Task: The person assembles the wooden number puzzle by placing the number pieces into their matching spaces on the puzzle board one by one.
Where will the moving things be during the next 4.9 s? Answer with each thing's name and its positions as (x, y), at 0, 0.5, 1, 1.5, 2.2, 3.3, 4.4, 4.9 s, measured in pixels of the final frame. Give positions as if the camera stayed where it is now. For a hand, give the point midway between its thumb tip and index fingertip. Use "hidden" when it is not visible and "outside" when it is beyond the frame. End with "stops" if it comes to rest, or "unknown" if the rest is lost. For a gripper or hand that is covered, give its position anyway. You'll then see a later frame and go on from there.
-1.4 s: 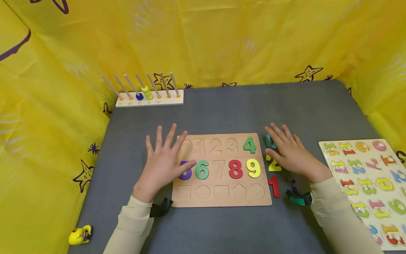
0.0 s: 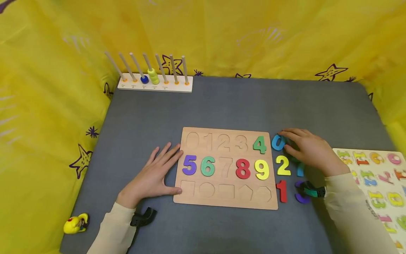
blue number 0 piece: (278, 143) (278, 141) (235, 139) (192, 142) stops
blue number 7 piece: (301, 169) (301, 169) (301, 169) (301, 169) (301, 169) (301, 169) (302, 162) (266, 163)
right hand: (279, 142) (274, 142) (231, 143) (186, 144) (193, 144) (301, 167) (300, 166) (263, 168)

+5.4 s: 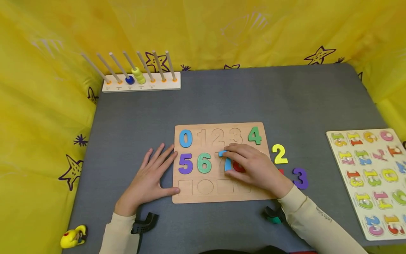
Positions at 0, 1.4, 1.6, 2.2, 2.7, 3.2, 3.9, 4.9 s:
yellow number 2 piece: (279, 154) (279, 154) (279, 154) (279, 154) (279, 154) (277, 150) (228, 137) (217, 138)
right hand: (222, 165) (258, 154) (272, 156) (277, 160) (277, 159) (274, 156) (224, 143) (213, 142)

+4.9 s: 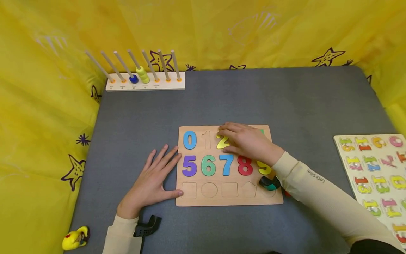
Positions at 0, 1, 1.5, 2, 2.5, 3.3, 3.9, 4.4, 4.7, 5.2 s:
red number 1 piece: (287, 193) (287, 193) (287, 193) (291, 188) (268, 167) (212, 143) (207, 141) stops
right hand: (218, 144) (281, 166) (284, 189) (285, 188) (264, 168) (208, 144) (202, 143) stops

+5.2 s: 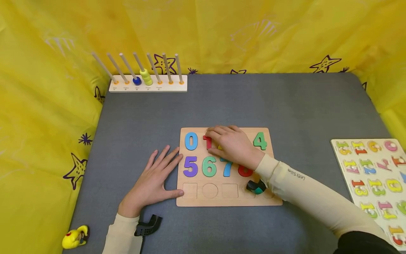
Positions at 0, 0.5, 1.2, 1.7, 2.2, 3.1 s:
purple number 3 piece: hidden (306, 184) (306, 184) (297, 177) (269, 150) (243, 141)
right hand: (204, 143) (254, 141) (302, 191) (293, 183) (266, 158) (239, 146)

